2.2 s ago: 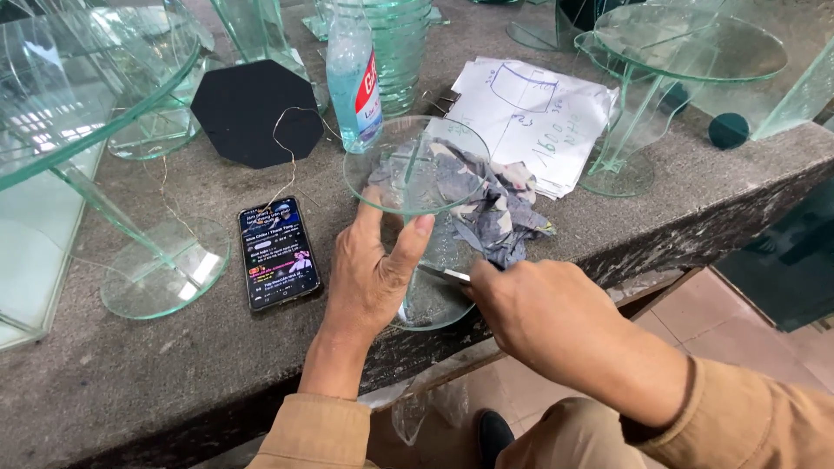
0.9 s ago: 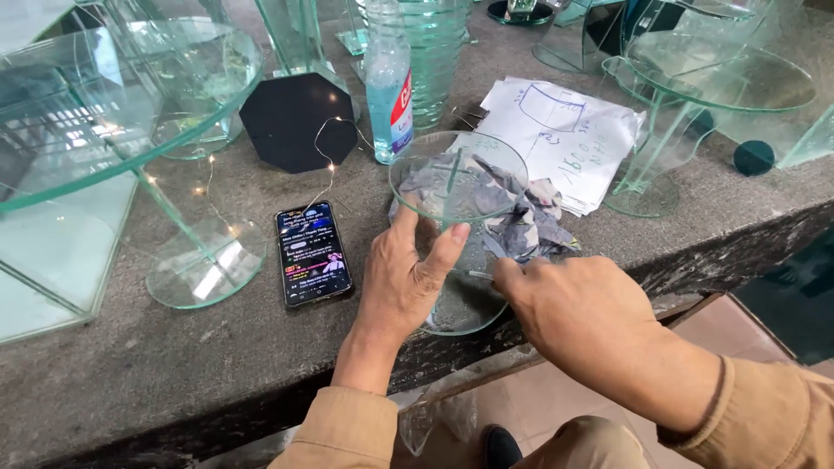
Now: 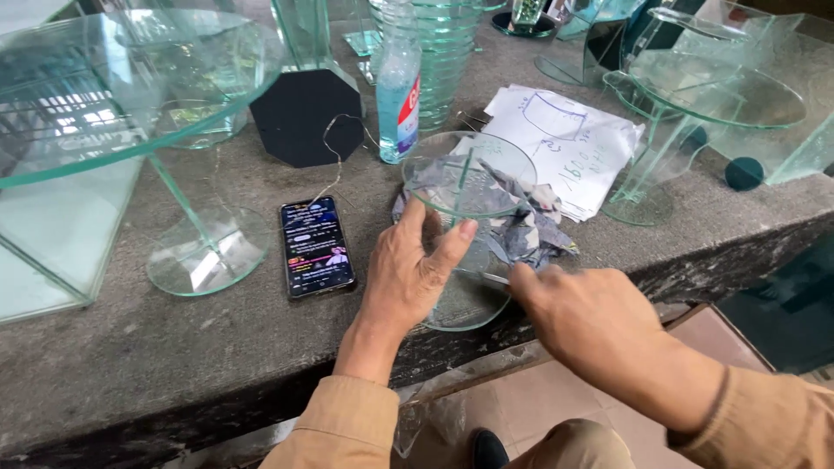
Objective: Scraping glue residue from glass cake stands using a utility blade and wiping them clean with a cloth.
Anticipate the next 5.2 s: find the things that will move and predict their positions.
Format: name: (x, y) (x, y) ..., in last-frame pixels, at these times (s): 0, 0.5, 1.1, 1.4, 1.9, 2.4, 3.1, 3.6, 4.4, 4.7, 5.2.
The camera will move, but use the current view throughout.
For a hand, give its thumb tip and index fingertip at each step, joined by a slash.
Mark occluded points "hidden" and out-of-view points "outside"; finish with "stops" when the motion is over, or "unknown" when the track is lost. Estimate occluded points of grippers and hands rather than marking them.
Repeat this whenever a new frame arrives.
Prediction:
silver utility knife: (498, 280) (521, 274) (525, 288) (511, 286) (500, 283) (493, 277) (503, 308) (578, 192) hidden hidden (616, 217)
grey floral cloth: (506, 216) (506, 216) (506, 216) (506, 216) (506, 216) (506, 216) (506, 216) (506, 216) (562, 197) (677, 155) (564, 273)
left hand: (469, 227)/(445, 230) (466, 227)/(447, 223) (472, 228)/(440, 240) (471, 228)/(451, 228) (478, 228)/(444, 245) (472, 226)/(445, 236) (467, 240)/(429, 206) (459, 227)/(430, 188) (458, 236)/(438, 221) (456, 237)/(429, 234) (458, 233)/(425, 244)
right hand: (537, 292)/(541, 296) (539, 294)/(560, 294) (541, 310)/(570, 313) (543, 314)/(547, 303) (540, 310)/(537, 304) (519, 294)/(538, 306) (576, 278)/(570, 289) (576, 220)/(591, 195) (592, 168)/(587, 189) (790, 96)/(757, 122) (465, 302)/(457, 251)

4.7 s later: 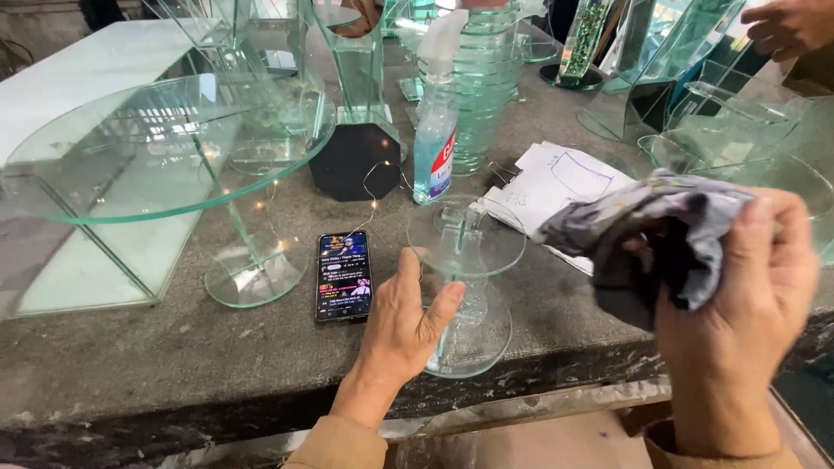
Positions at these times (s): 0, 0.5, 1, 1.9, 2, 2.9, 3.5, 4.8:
grey floral cloth: (652, 241) (554, 330) (554, 341) (551, 324) (548, 325) (552, 325) (550, 321) (546, 335)
left hand: (456, 286)/(437, 277) (459, 282)/(432, 286) (456, 285)/(429, 295) (456, 282)/(451, 251) (455, 282)/(445, 242) (459, 293)/(413, 244) (463, 289)/(437, 247) (466, 293)/(444, 283)
right hand: (756, 202)/(733, 219) (463, 344)/(461, 295) (521, 325)/(499, 309) (467, 363)/(451, 351) (491, 382)/(462, 374) (452, 352)/(458, 342) (472, 345)/(469, 320) (491, 372)/(462, 351)

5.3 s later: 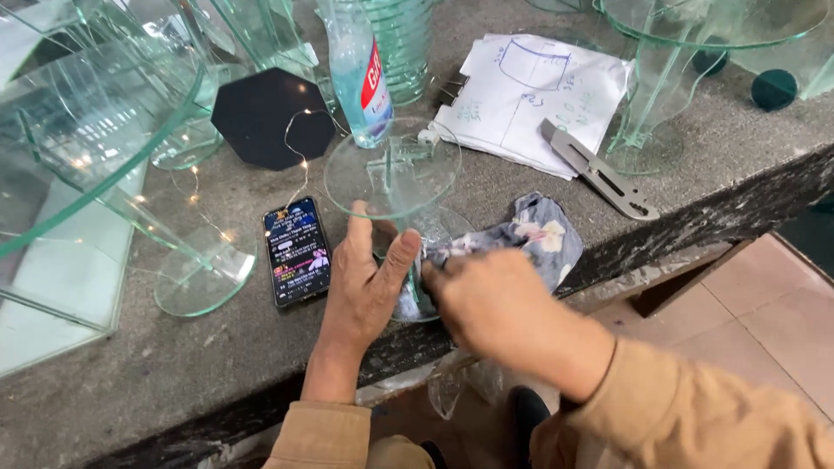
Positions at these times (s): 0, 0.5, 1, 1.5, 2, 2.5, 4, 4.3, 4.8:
small round glass cake stand: (401, 223) (402, 230) (402, 224) (405, 227) (429, 234) (421, 224) (425, 216) stops
grey floral cloth: (519, 248) (519, 261) (495, 292) (490, 314) (516, 303) (531, 317) (491, 298) (495, 285) (494, 283)
left hand: (411, 234)/(394, 215) (410, 233)/(400, 238) (411, 234)/(393, 213) (402, 234)/(400, 215) (439, 249)/(396, 172) (446, 223)/(401, 202) (434, 205)/(432, 186) (421, 206)/(423, 170) (416, 205)/(424, 177)
right hand: (461, 289)/(448, 292) (459, 351)/(431, 307) (489, 306)/(462, 263) (504, 301)/(476, 262) (540, 273)/(516, 257) (561, 290)/(541, 276) (440, 320)/(460, 273) (445, 330)/(434, 256) (485, 329)/(448, 265)

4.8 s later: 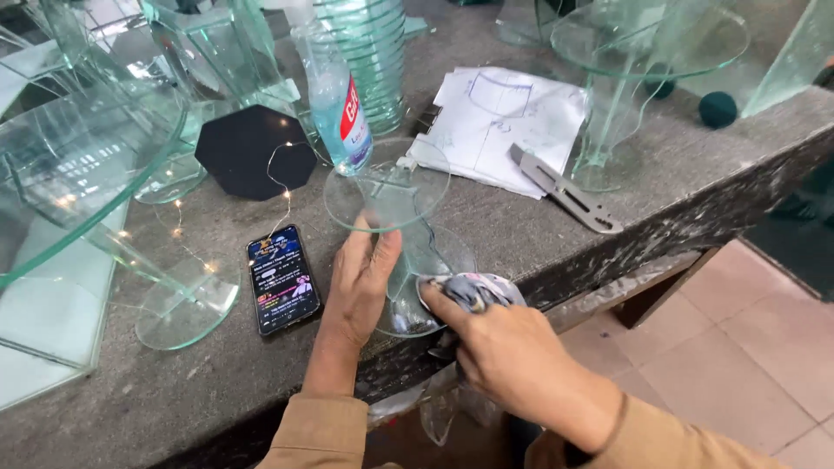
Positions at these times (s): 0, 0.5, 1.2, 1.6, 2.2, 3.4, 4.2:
small round glass cake stand: (401, 238) (403, 239) (414, 256) (458, 268) (460, 274) (473, 336) (479, 349)
grey floral cloth: (474, 300) (465, 299) (557, 386) hidden hidden (599, 395) (596, 375)
left hand: (393, 228)/(401, 201) (386, 226)/(408, 221) (417, 226)/(404, 209) (396, 202)/(449, 234) (452, 250)/(457, 255) (434, 274)/(476, 304) (443, 291)/(501, 300)
right hand: (468, 345)/(429, 285) (459, 355)/(417, 284) (560, 403)/(533, 370) unknown

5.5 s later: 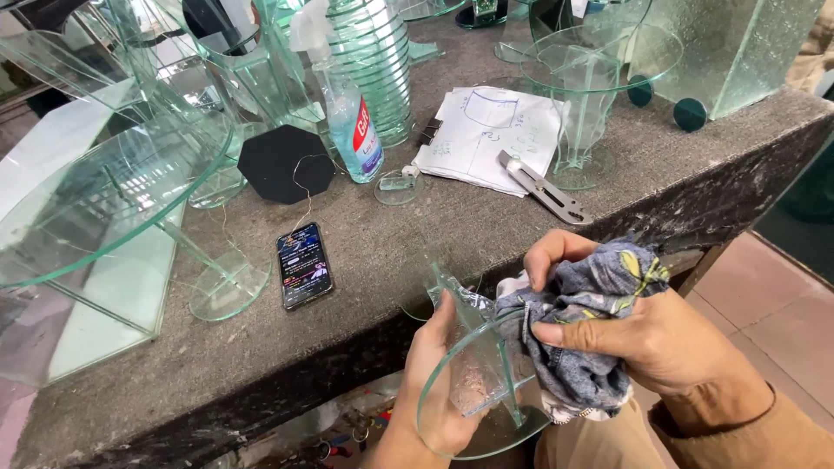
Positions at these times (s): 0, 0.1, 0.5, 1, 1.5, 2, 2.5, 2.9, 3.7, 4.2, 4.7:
small round glass cake stand: (476, 352) (477, 354) (479, 357) (482, 356) (479, 335) (477, 325) (474, 323) (482, 322) (455, 329) (444, 339) (452, 316)
grey floral cloth: (580, 326) (580, 327) (568, 332) (570, 323) (628, 335) (588, 378) (588, 375) (593, 373) (590, 384) (591, 391) (582, 390)
left hand: (448, 289)/(499, 303) (448, 290)/(500, 303) (458, 299)/(511, 315) (462, 307)/(506, 308) (449, 292)/(486, 305) (442, 281)/(494, 289) (445, 285)/(497, 281) (442, 278)/(496, 272) (446, 289)/(486, 299) (449, 292)/(503, 300) (438, 297)/(465, 313)
right hand: (533, 331)/(540, 288) (535, 332)/(545, 289) (520, 311)/(539, 278) (523, 298)/(527, 277) (643, 267)/(637, 254) (587, 342)/(575, 308) (581, 340)/(569, 314) (548, 356)/(561, 315) (521, 366)/(536, 326) (529, 366)/(539, 325) (525, 383)/(529, 327)

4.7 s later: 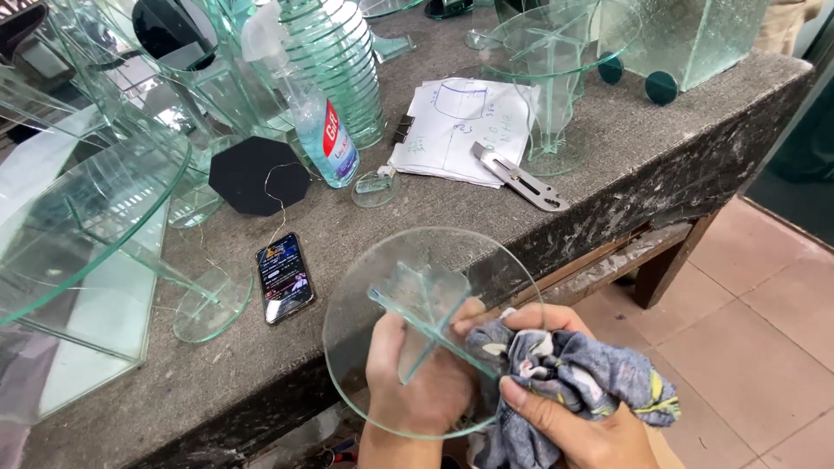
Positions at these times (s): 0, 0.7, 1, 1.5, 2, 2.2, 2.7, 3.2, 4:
left hand: (413, 300)/(441, 315) (396, 295)/(446, 292) (422, 285)/(436, 304) (401, 288)/(430, 295) (402, 278)/(433, 290) (397, 280)/(431, 291) (398, 291)/(429, 294) (404, 295)/(429, 308) (400, 301)/(426, 307)
right hand: (505, 381)/(507, 323) (517, 373)/(523, 335) (519, 379)/(535, 342) (514, 376)/(529, 337) (514, 360)/(527, 334) (513, 359)/(521, 337) (512, 366)/(525, 329) (509, 376)/(523, 338) (506, 377)/(519, 336)

